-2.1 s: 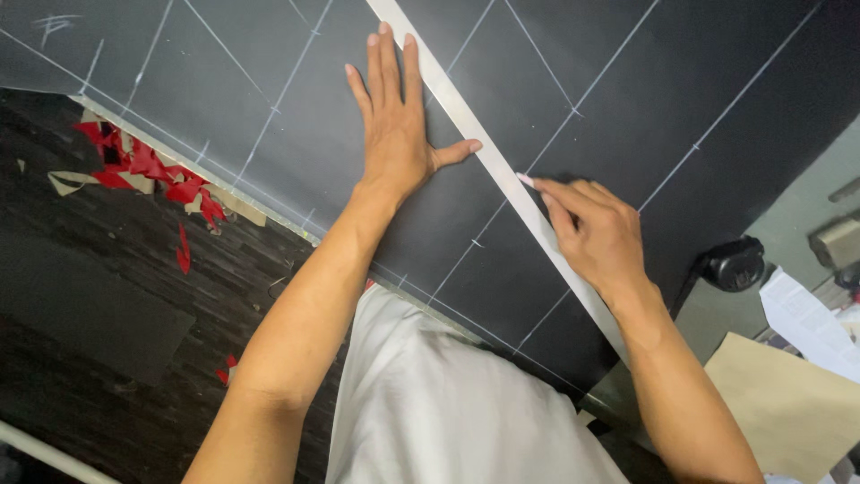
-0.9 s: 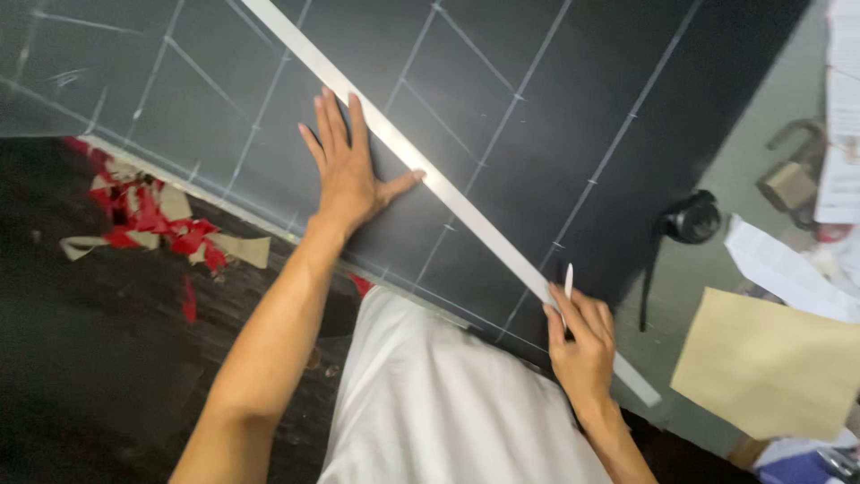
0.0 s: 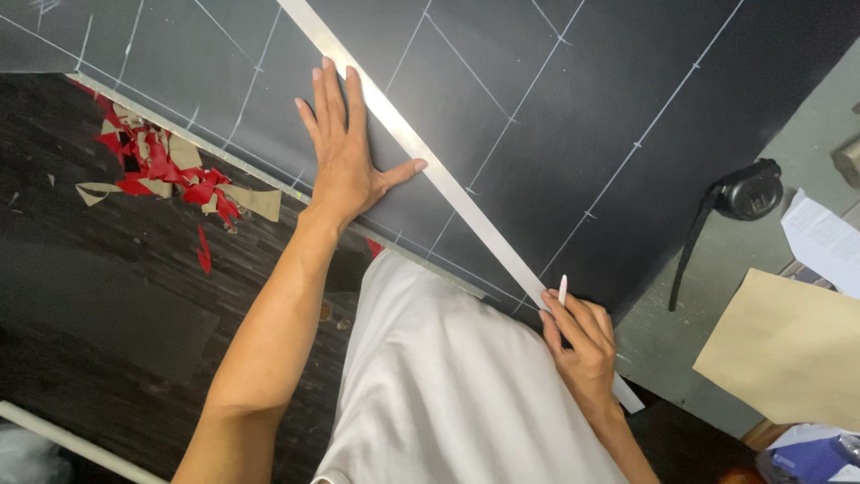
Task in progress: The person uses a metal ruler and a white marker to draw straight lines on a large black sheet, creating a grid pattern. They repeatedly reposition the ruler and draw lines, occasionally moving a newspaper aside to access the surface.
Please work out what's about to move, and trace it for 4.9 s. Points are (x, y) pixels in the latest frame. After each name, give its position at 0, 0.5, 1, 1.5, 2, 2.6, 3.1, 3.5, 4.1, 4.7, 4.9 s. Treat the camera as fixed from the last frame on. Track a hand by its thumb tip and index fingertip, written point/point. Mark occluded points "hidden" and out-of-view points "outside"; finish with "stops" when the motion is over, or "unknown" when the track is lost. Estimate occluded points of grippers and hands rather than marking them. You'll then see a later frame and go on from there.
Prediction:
long metal ruler: (419, 153) (420, 153) (420, 155) (419, 154) (422, 157) (407, 162) (381, 128) (391, 144) (359, 188) (363, 166) (346, 174)
white marker pen: (562, 301) (565, 300) (567, 301) (571, 298) (502, 215) (414, 141) (551, 265) (553, 293) (638, 236) (574, 151) (581, 152)
left hand: (426, 168)/(347, 69) (427, 172)/(348, 73) (427, 173)/(345, 77) (429, 172)/(346, 76) (429, 172)/(347, 78) (423, 188)/(334, 92) (421, 181)/(342, 87) (417, 181)/(396, 96) (368, 202)/(363, 177) (258, 141)/(241, 119) (291, 192)/(277, 160)
right hand: (543, 314)/(545, 293) (547, 314)/(549, 294) (548, 313)/(551, 293) (550, 312)/(553, 290) (506, 224)/(496, 203) (418, 146)/(404, 132) (549, 280)/(531, 259) (527, 307)/(540, 283) (614, 267)/(616, 237) (564, 186)/(558, 155) (562, 182)/(561, 153)

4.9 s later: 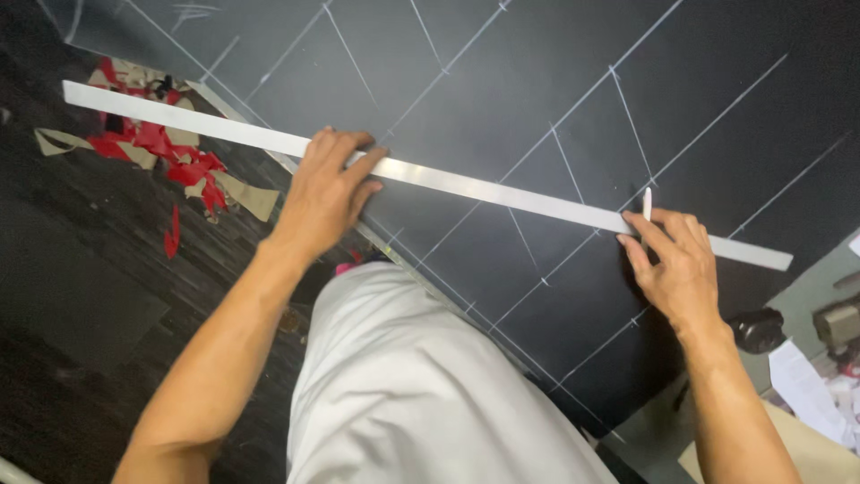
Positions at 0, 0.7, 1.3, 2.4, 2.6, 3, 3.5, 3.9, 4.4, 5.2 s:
long metal ruler: (433, 179) (437, 171) (436, 170) (431, 167) (426, 166) (418, 167) (420, 165) (445, 180) (485, 113) (473, 105)
white marker pen: (648, 218) (647, 230) (649, 233) (540, 190) (531, 193) (436, 157) (555, 202) (621, 233) (650, 160) (643, 161)
left hand: (383, 181)/(386, 146) (385, 167)/(386, 141) (384, 163)/(384, 139) (382, 158)/(384, 137) (381, 157)/(384, 139) (381, 160)/(380, 142) (372, 156)/(365, 139) (380, 166)/(378, 140) (402, 94)/(402, 68) (399, 82)/(401, 57)
right hand: (622, 239)/(630, 214) (619, 251)/(629, 229) (619, 254)/(628, 234) (552, 199)/(540, 184) (541, 198)/(526, 186) (456, 168)/(429, 150) (564, 206)/(544, 186) (592, 258)/(601, 230) (621, 181)/(632, 161) (616, 183)/(625, 163)

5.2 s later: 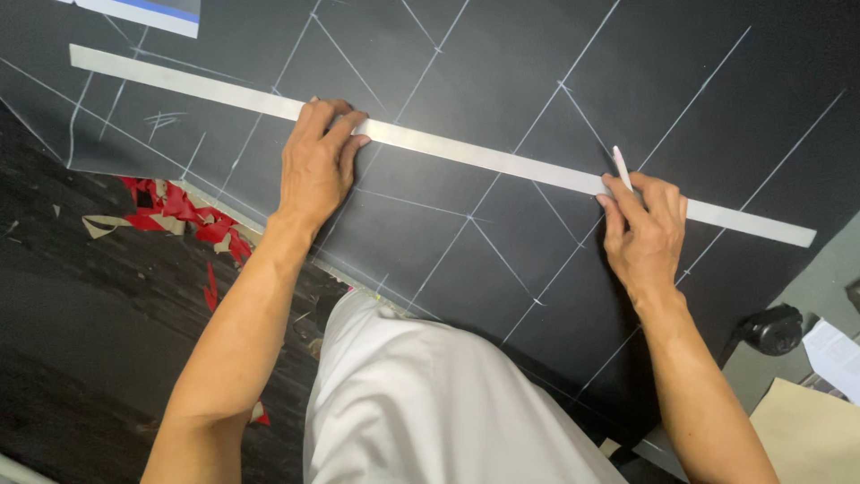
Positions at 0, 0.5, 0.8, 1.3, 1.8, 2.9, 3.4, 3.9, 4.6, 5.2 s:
long metal ruler: (441, 147) (435, 144) (435, 146) (438, 148) (417, 148) (438, 110) (456, 100) (462, 105) stops
white marker pen: (625, 175) (625, 172) (621, 167) (556, 154) (492, 150) (683, 198) (691, 186) (691, 188) (689, 194) (687, 195)
left hand: (366, 138)/(363, 116) (364, 135)/(363, 116) (367, 138)/(365, 118) (368, 140)/(364, 122) (363, 143)/(360, 125) (372, 103)/(381, 81) (374, 87)/(377, 66) (374, 88)/(375, 67) (374, 81)/(375, 59) (370, 89)/(375, 66)
right hand: (601, 199)/(606, 179) (601, 198)/(607, 181) (600, 193)/(605, 180) (574, 168)/(558, 142) (523, 152)/(487, 140) (675, 184)/(690, 161) (661, 175)/(685, 153) (664, 177)/(683, 161) stops

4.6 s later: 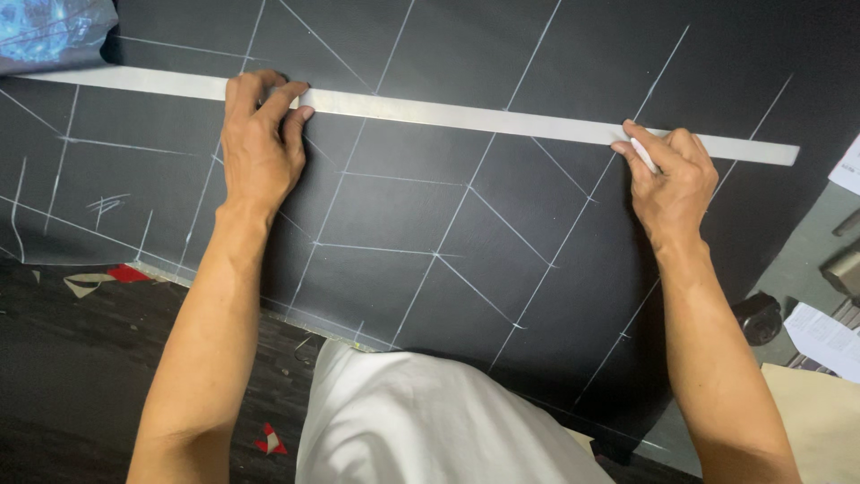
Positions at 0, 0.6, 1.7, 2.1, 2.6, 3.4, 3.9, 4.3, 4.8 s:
long metal ruler: (400, 110) (400, 114) (424, 121) (423, 122) (417, 117) (397, 110) (421, 131) (417, 154) (422, 126)
white marker pen: (644, 155) (641, 155) (538, 117) (448, 108) (578, 116) (739, 178) (743, 114) (755, 137) (751, 142)
left hand: (308, 108)/(304, 88) (307, 116)/(305, 94) (373, 129)/(339, 100) (374, 129)/(339, 102) (373, 123)/(341, 100) (366, 123)/(355, 97) (368, 148)/(349, 128) (429, 177)/(409, 149) (448, 141)/(443, 122)
right hand: (614, 146)/(626, 131) (616, 148)/(628, 128) (548, 123)/(533, 109) (471, 109)/(438, 100) (592, 112)/(566, 99) (721, 173)/(724, 156) (707, 135)/(718, 102) (713, 162)/(726, 137) (714, 162)/(722, 144)

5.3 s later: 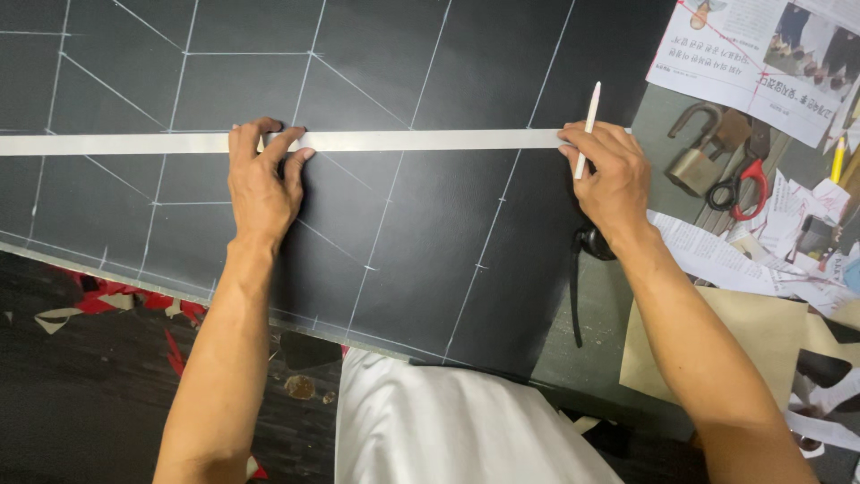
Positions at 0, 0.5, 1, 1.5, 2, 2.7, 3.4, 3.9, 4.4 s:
long metal ruler: (275, 141) (278, 138) (275, 132) (271, 133) (256, 144) (267, 150) (275, 143) (271, 150) (281, 192)
white marker pen: (587, 130) (591, 126) (594, 121) (592, 123) (495, 114) (479, 113) (481, 124) (655, 186) (585, 198)
black tape measure with strap: (597, 242) (597, 242) (597, 242) (597, 242) (597, 242) (597, 242) (597, 242) (656, 236) (655, 243)
left hand: (310, 150)/(301, 131) (311, 152)/(302, 130) (412, 172)/(402, 138) (438, 170)/(431, 135) (433, 181)/(424, 146) (434, 183)/(426, 148) (429, 179)/(423, 146) (345, 167)/(345, 147) (351, 205)/(349, 186)
right hand: (564, 148)/(564, 136) (564, 145)/(566, 131) (569, 140)/(572, 124) (568, 139)/(572, 122) (487, 117)/(475, 103) (459, 121)/(463, 116) (471, 147)/(460, 126) (625, 225)/(622, 194) (557, 211)/(555, 195)

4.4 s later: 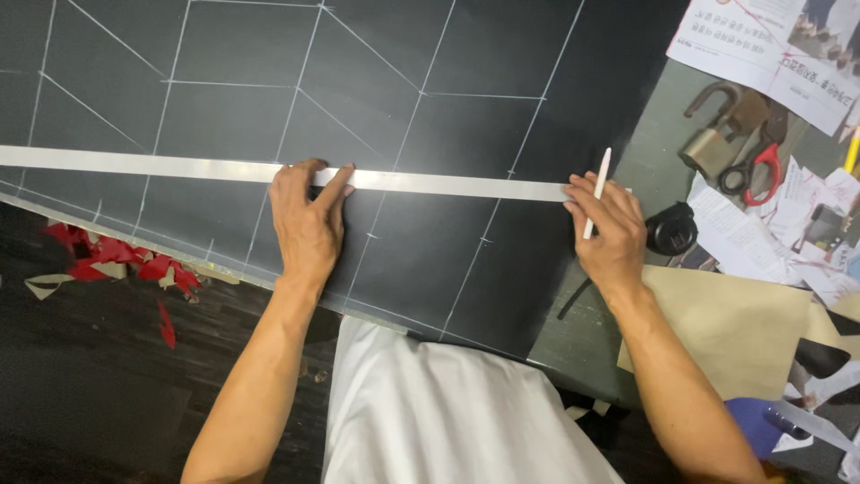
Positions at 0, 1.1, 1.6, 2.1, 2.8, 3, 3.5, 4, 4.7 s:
long metal ruler: (275, 172) (280, 173) (280, 182) (275, 185) (256, 184) (255, 186) (265, 188) (275, 193) (281, 230)
white marker pen: (598, 192) (596, 186) (590, 187) (588, 190) (438, 172) (423, 170) (484, 169) (533, 213) (534, 257)
left hand: (351, 189)/(349, 168) (349, 188)/(351, 166) (353, 197)/(350, 172) (352, 198)/(346, 176) (349, 198)/(341, 174) (349, 200)/(341, 175) (352, 200)/(342, 177) (347, 210)/(341, 185) (357, 243)/(340, 222)
right hand: (567, 204)/(566, 187) (568, 196)/(565, 184) (565, 198)/(561, 184) (561, 204)/(559, 187) (427, 169)/(422, 167) (407, 171)/(404, 170) (465, 176)/(467, 172) (518, 223)/(518, 203) (519, 255)/(518, 244)

